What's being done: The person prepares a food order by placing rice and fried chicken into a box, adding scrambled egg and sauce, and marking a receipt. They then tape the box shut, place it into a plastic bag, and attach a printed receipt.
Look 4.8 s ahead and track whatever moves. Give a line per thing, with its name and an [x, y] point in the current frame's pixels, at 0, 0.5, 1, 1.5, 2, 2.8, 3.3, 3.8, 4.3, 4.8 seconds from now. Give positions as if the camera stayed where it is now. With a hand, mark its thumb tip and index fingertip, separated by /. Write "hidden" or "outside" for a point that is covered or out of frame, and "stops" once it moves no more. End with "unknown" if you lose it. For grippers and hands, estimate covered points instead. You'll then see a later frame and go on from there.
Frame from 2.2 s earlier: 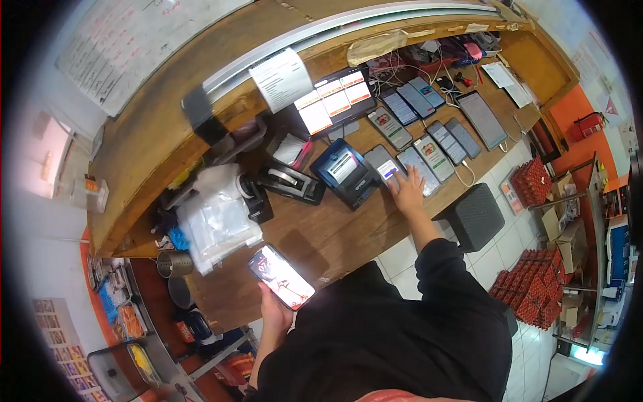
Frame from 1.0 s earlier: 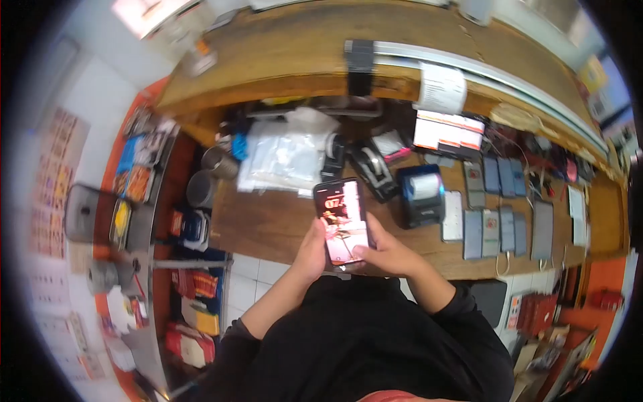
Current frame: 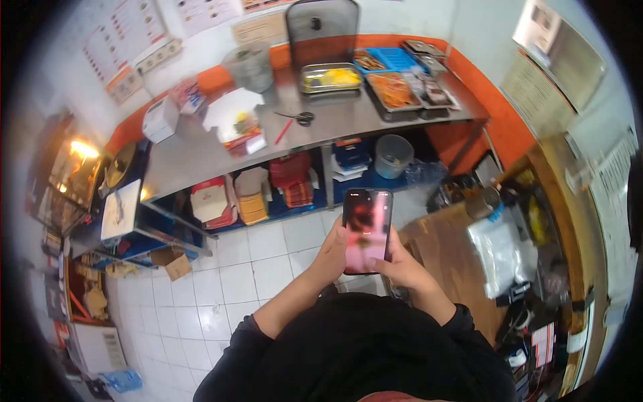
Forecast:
black smartphone: [367, 231] [273, 181] [247, 121] [234, 121] [244, 132] [237, 115] stops
left hand: [346, 225]/[362, 208] [249, 178]/[267, 167] [230, 117]/[242, 116] [231, 130]/[234, 126] [234, 136]/[242, 133] [227, 118]/[235, 118] [228, 120]/[230, 116] [230, 118]/[237, 119] stops
right hand: [368, 260]/[374, 215] [283, 215]/[278, 168] [258, 142]/[249, 118] [229, 106]/[231, 110] [248, 119]/[244, 125] [237, 121]/[240, 108] [244, 134]/[240, 119] [236, 119]/[242, 111] stops

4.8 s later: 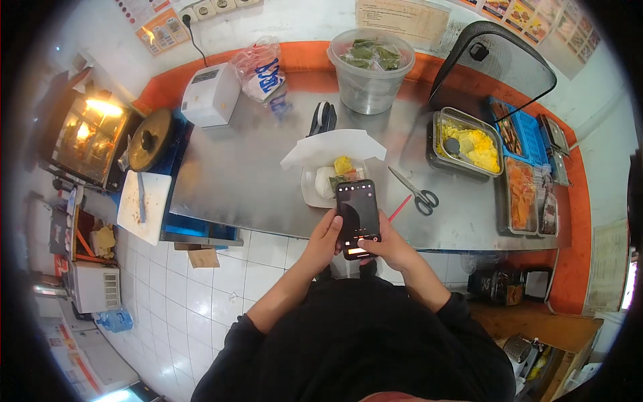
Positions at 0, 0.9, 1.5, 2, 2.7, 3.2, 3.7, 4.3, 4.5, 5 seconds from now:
black smartphone: [359, 219] [390, 252] [459, 356] outside hidden hidden hidden hidden hidden hidden
red and white food box: [332, 173] [332, 173] [332, 173] [332, 173] [332, 173] [339, 177] [339, 189] stops
left hand: [339, 217]/[348, 211] [372, 249]/[381, 244] [447, 355]/[449, 349] [455, 380]/[465, 366] [331, 283]/[327, 264] [301, 175]/[304, 156] [317, 181]/[309, 174] [307, 172]/[317, 179] [314, 191]/[309, 178] [325, 205]/[336, 188]
right hand: [358, 242]/[363, 208] [372, 284]/[412, 249] [436, 372]/[470, 361] outside [502, 364]/[505, 365] [376, 164]/[379, 149] [357, 189]/[364, 177] [364, 181]/[366, 157] [357, 197]/[360, 167] [356, 204]/[342, 192]

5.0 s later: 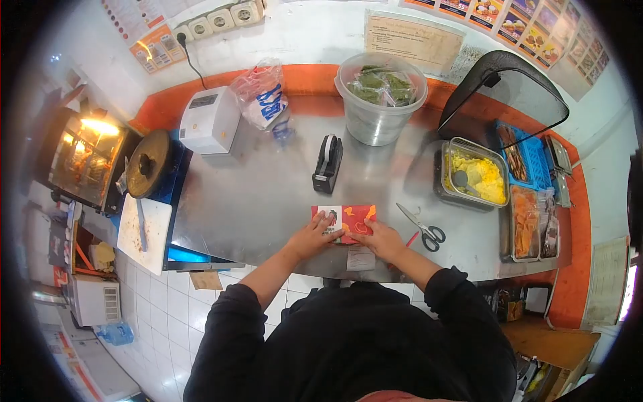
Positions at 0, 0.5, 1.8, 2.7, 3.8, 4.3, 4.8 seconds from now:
paper order receipt: [361, 259] [361, 259] [361, 259] [361, 259] hidden [359, 253] [376, 243]
black tape dispenser: [328, 164] [328, 164] [367, 173] [406, 167] [409, 174] stops
left hand: [333, 246]/[345, 229] [337, 251]/[348, 237] [339, 247]/[348, 237] [344, 244]/[351, 233] [343, 242]/[347, 225] [343, 241]/[348, 225] [320, 221]/[314, 204]
right hand: [364, 246]/[351, 235] [352, 248]/[346, 229] [376, 199]/[378, 185] [407, 176]/[420, 169] [355, 237]/[365, 235] [361, 241]/[376, 233] [383, 234]/[383, 225]

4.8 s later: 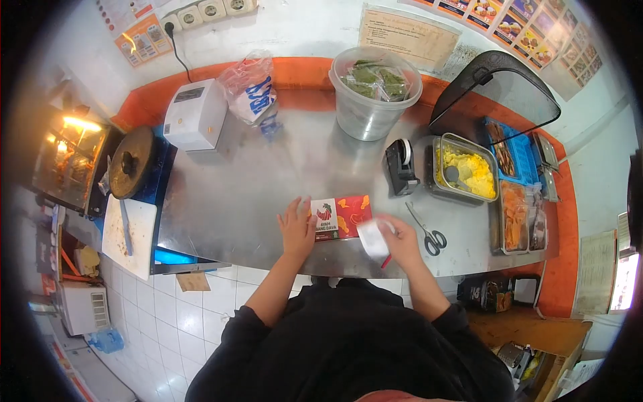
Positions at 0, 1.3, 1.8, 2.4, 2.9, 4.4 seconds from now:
red and white food box: [339, 218] [345, 217] [339, 217] [340, 223] [421, 363] [472, 397]
paper order receipt: [373, 239] [341, 220] [334, 221] [342, 228] [419, 368] [471, 397]
left hand: [315, 219]/[309, 201] [335, 235]/[331, 208] [337, 239]/[328, 206] [325, 228]/[309, 203] [410, 352]/[423, 328] [484, 392]/[489, 390]
right hand: [379, 230]/[379, 221] [410, 202]/[411, 203] [331, 224]/[340, 215] [365, 226]/[372, 218] [426, 381]/[429, 373] [500, 387]/[497, 385]

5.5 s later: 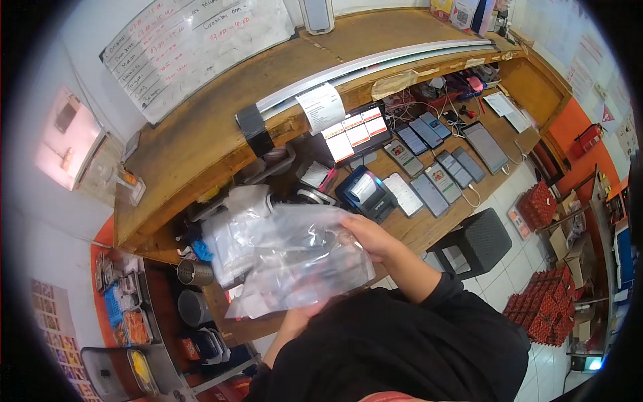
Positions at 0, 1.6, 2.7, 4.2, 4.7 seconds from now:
clear plastic bag: [306, 259] [337, 258] outside [261, 297] [258, 302]
left hand: [302, 269]/[321, 256] [304, 271]/[305, 284] outside [243, 321]/[238, 313] [241, 331]/[235, 322]
right hand: [339, 218]/[324, 221] [377, 237]/[375, 236] outside [291, 274]/[278, 266] [248, 213]/[250, 209]

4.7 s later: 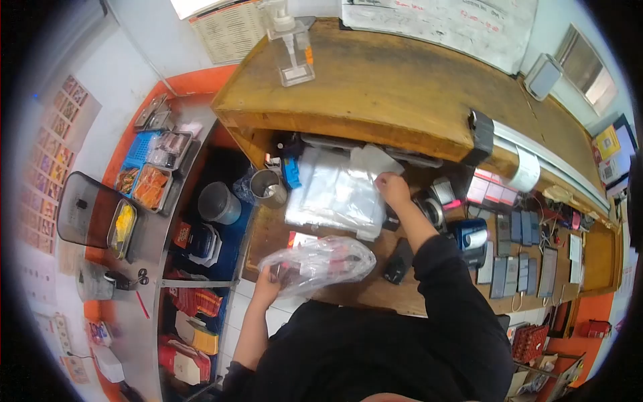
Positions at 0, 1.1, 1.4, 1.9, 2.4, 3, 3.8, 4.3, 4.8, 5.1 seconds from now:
red and white food box: [311, 251] [311, 251] [319, 248] [346, 234] [320, 277] [320, 280] [336, 276] [355, 274] stops
paper order receipt: hidden hidden [308, 261] [348, 240] [315, 279] [317, 282] hidden hidden hidden hidden
clear plastic bag: [320, 264] [298, 264] [257, 270] [315, 273] [323, 273] [313, 278] [327, 269] [350, 276] [356, 277] [359, 277]
left hand: [281, 279]/[280, 266] [272, 281]/[263, 261] [242, 301]/[225, 284] [291, 295]/[276, 266] [305, 290]/[298, 264] [261, 275]/[273, 257] [336, 274]/[342, 259] [355, 277]/[359, 258] [363, 280]/[368, 266] [366, 280]/[372, 266]
right hand: [378, 182]/[381, 179] [303, 275]/[291, 268] [310, 282]/[301, 238] [348, 264]/[344, 212] [325, 300]/[303, 275] [381, 296]/[375, 286] [335, 267]/[337, 259] [330, 283]/[326, 273] [451, 178]/[451, 175] [445, 189]/[446, 186]

